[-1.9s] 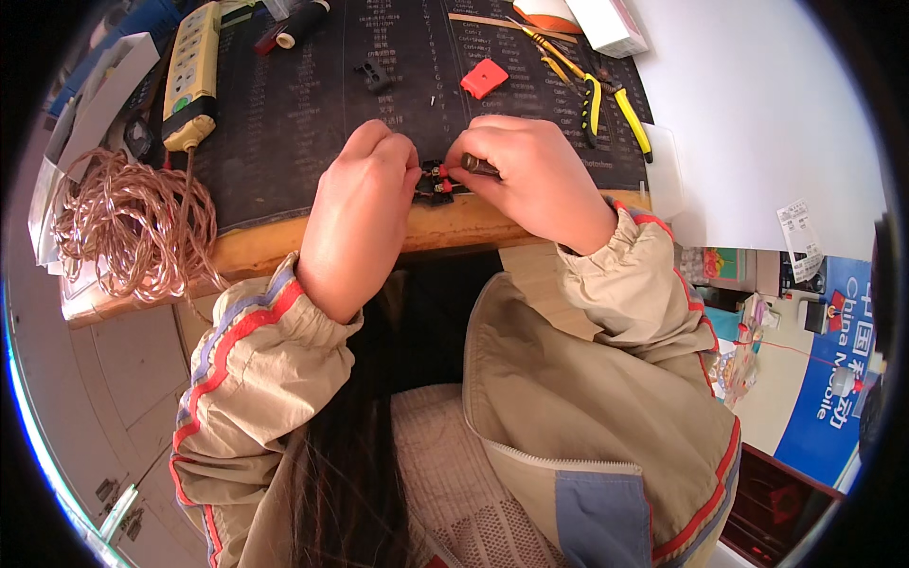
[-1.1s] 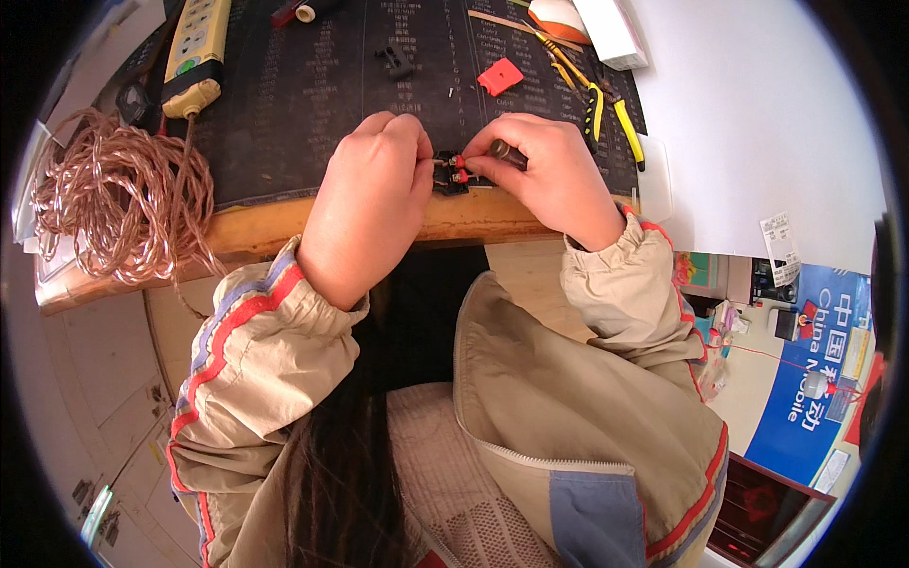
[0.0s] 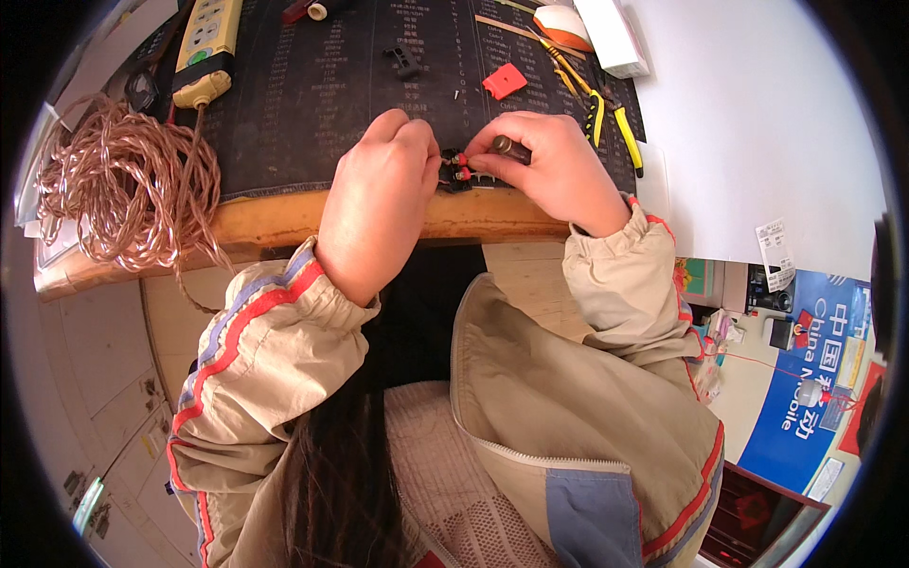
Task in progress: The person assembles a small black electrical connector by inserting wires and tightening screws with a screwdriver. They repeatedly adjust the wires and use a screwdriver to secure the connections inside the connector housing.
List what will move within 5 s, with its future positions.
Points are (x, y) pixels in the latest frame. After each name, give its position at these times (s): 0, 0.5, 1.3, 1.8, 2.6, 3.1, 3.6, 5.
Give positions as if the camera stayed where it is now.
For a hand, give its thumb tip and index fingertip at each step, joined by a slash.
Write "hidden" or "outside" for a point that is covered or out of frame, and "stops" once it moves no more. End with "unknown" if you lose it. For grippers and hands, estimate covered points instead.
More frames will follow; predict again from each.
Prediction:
clear blue tester screwdriver: (511, 149) (547, 119) (529, 117) (547, 112) (525, 120) (503, 116) (503, 104) hidden
left hand: (431, 160)/(425, 158) (432, 156)/(425, 157) (432, 157)/(425, 157) (428, 157)/(426, 154) (430, 158)/(428, 155) (429, 157)/(429, 151) (429, 158)/(429, 154) (419, 171)/(445, 156)
right hand: (474, 160)/(477, 151) (542, 91)/(539, 90) (505, 108)/(542, 94) (516, 105)/(555, 92) (503, 117)/(532, 102) (470, 146)/(478, 100) (481, 110)/(475, 58) (478, 165)/(482, 161)

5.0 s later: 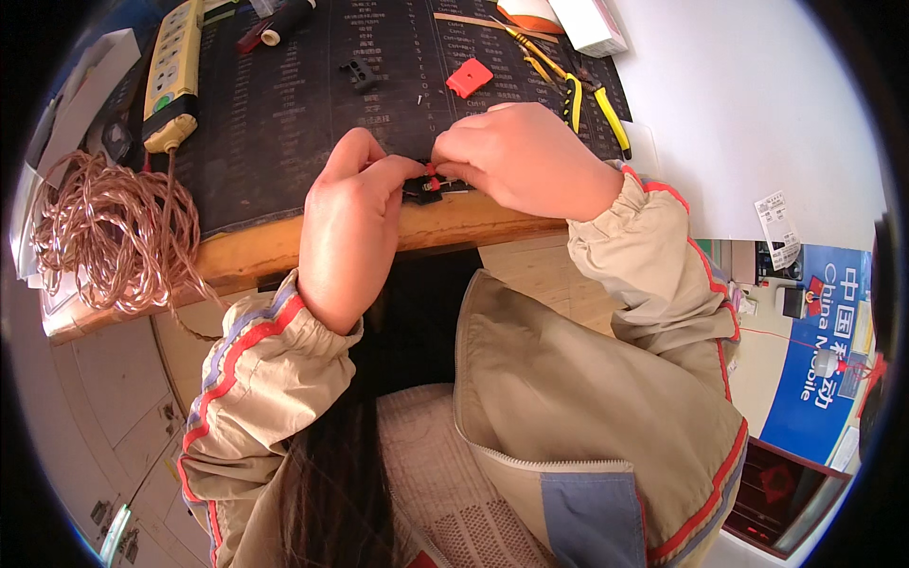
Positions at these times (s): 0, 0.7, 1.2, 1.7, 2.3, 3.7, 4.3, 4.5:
clear blue tester screwdriver: hidden hidden (532, 110) (491, 151) (491, 145) (488, 141) (467, 133) (462, 126)
right hand: (452, 169)/(455, 164) (449, 158)/(452, 147) (563, 111)/(565, 89) (519, 152)/(506, 143) (508, 141)/(502, 129) (488, 147)/(496, 120) (464, 146)/(462, 113) (459, 136)/(445, 106)

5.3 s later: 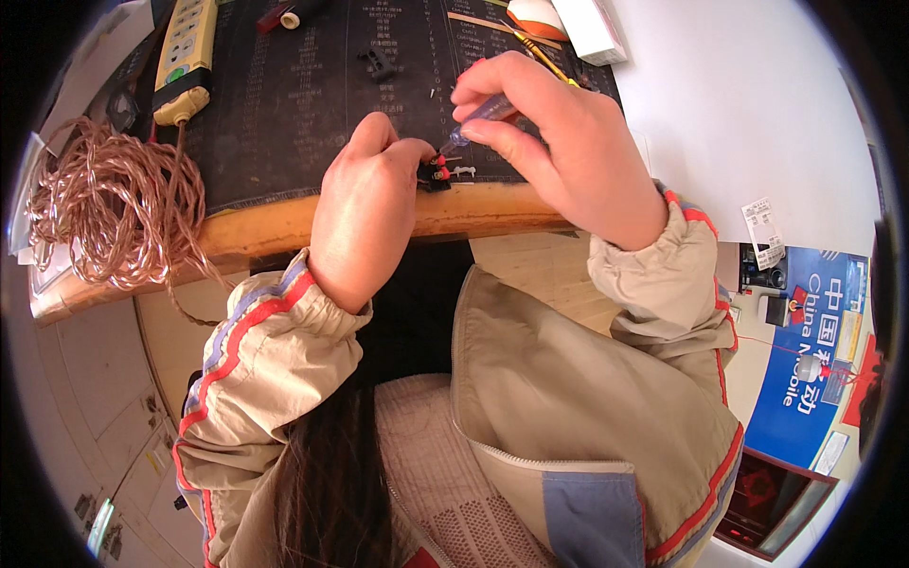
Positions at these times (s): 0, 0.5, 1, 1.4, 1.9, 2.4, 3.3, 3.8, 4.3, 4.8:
clear blue tester screwdriver: (480, 119) (484, 133) (485, 125) (482, 125) (483, 123) (499, 125) (490, 133) (503, 128) (473, 153) hidden
coiled copper-colored wire: (118, 203) (118, 204) (117, 203) (119, 201) (114, 204) (117, 200) (119, 199) (118, 203) (125, 191) (127, 185)
left hand: (408, 160)/(425, 148) (406, 160)/(425, 150) (408, 160)/(425, 147) (407, 165)/(425, 151) (418, 176)/(425, 152) (416, 179)/(426, 154) (419, 169)/(422, 156) (421, 163)/(421, 153) (409, 170)/(413, 155) (407, 173)/(413, 156)
right hand: (488, 132)/(466, 101) (489, 143)/(480, 112) (471, 147)/(470, 109) (459, 146)/(465, 107) (464, 145)/(470, 110) (479, 145)/(477, 105) (474, 148)/(491, 119) (490, 133)/(501, 111) (449, 164)/(446, 150) (438, 164)/(445, 158)

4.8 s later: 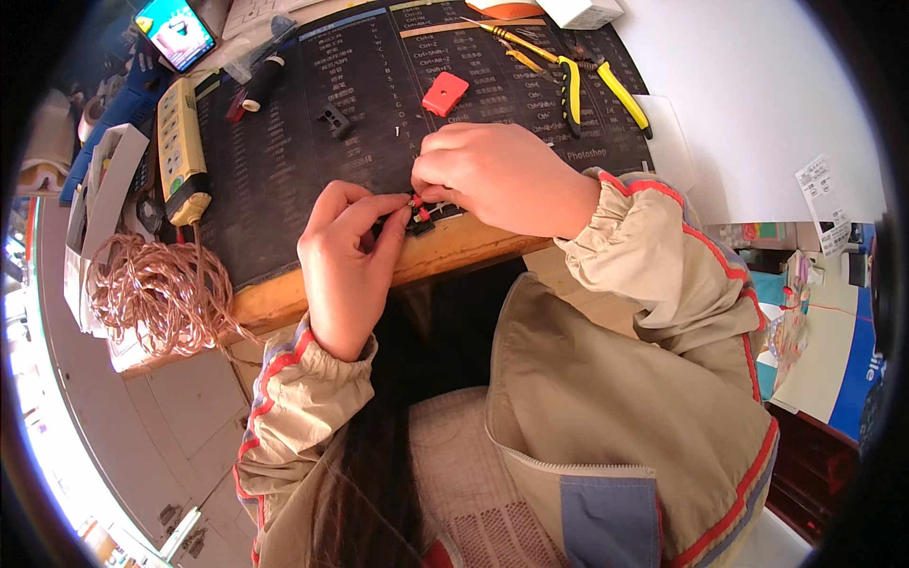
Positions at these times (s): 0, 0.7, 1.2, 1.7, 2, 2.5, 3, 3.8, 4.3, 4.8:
clear blue tester screwdriver: hidden hidden hidden hidden (460, 181) (463, 177) (475, 208) (482, 202) stops
left hand: (400, 216)/(400, 198) (402, 211)/(402, 197) (398, 212)/(401, 196) (390, 216)/(395, 199) (377, 234)/(379, 209) (398, 236)/(399, 213) (403, 228)/(402, 211) (392, 233)/(404, 207) (411, 213)/(410, 201) (414, 215)/(410, 205)
right hand: (433, 195)/(439, 188) (434, 201)/(444, 191) (432, 200)/(445, 186) (435, 198)/(443, 185) (440, 195)/(446, 183) (442, 192)/(446, 179) (444, 216)/(440, 202) (449, 212)/(447, 199) stops

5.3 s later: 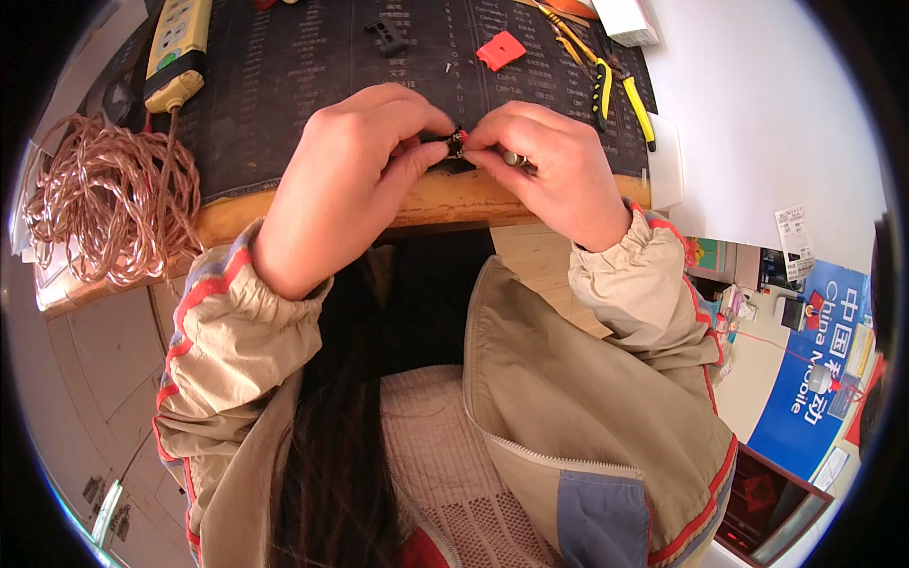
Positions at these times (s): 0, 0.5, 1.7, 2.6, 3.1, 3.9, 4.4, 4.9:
clear blue tester screwdriver: (516, 159) (520, 162) (511, 179) (512, 185) (505, 189) (522, 195) (524, 199) (533, 186)
left hand: (435, 155)/(434, 143) (413, 177)/(418, 167) (420, 162)/(428, 146) (416, 161)/(431, 149) (420, 169)/(431, 152) (422, 168)/(428, 152) (430, 175)/(438, 158) (430, 163)/(433, 146)
right hand: (475, 162)/(482, 147) (478, 158)/(478, 143) (499, 168)/(474, 155) (496, 174)/(480, 155) (489, 173)/(480, 159) (491, 171)/(476, 151) (498, 177)/(482, 163) (501, 169)/(483, 154)

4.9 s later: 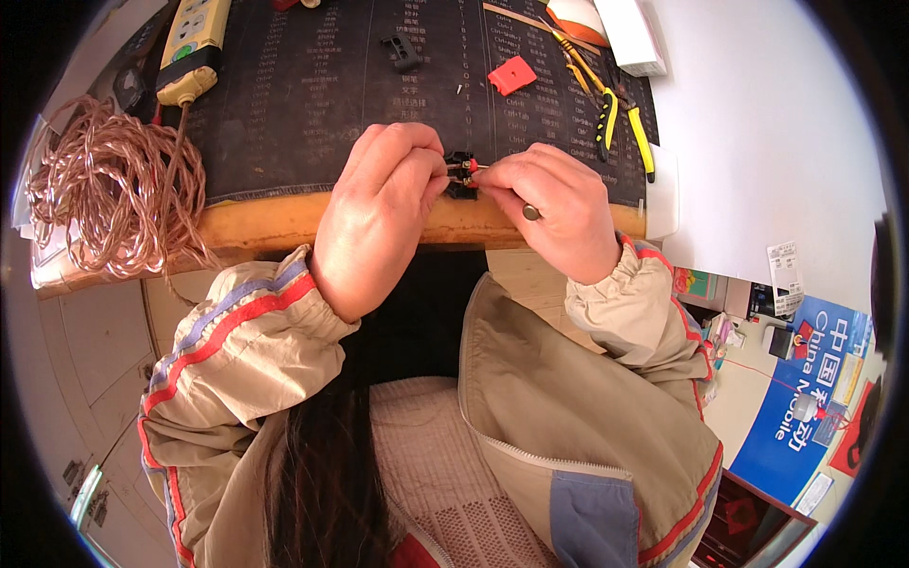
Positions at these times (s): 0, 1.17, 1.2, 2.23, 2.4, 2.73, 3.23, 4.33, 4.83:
clear blue tester screwdriver: (533, 212) (610, 166) (607, 163) (560, 176) (557, 185) (558, 160) (536, 157) (535, 164) (531, 154)
right hand: (503, 193)/(487, 178) (603, 150)/(571, 125) (611, 148)/(579, 117) (542, 166)/(563, 154) (548, 185)/(558, 175) (556, 161)/(558, 146) (525, 171)/(540, 136) (504, 177)/(522, 115) (504, 171)/(514, 94)

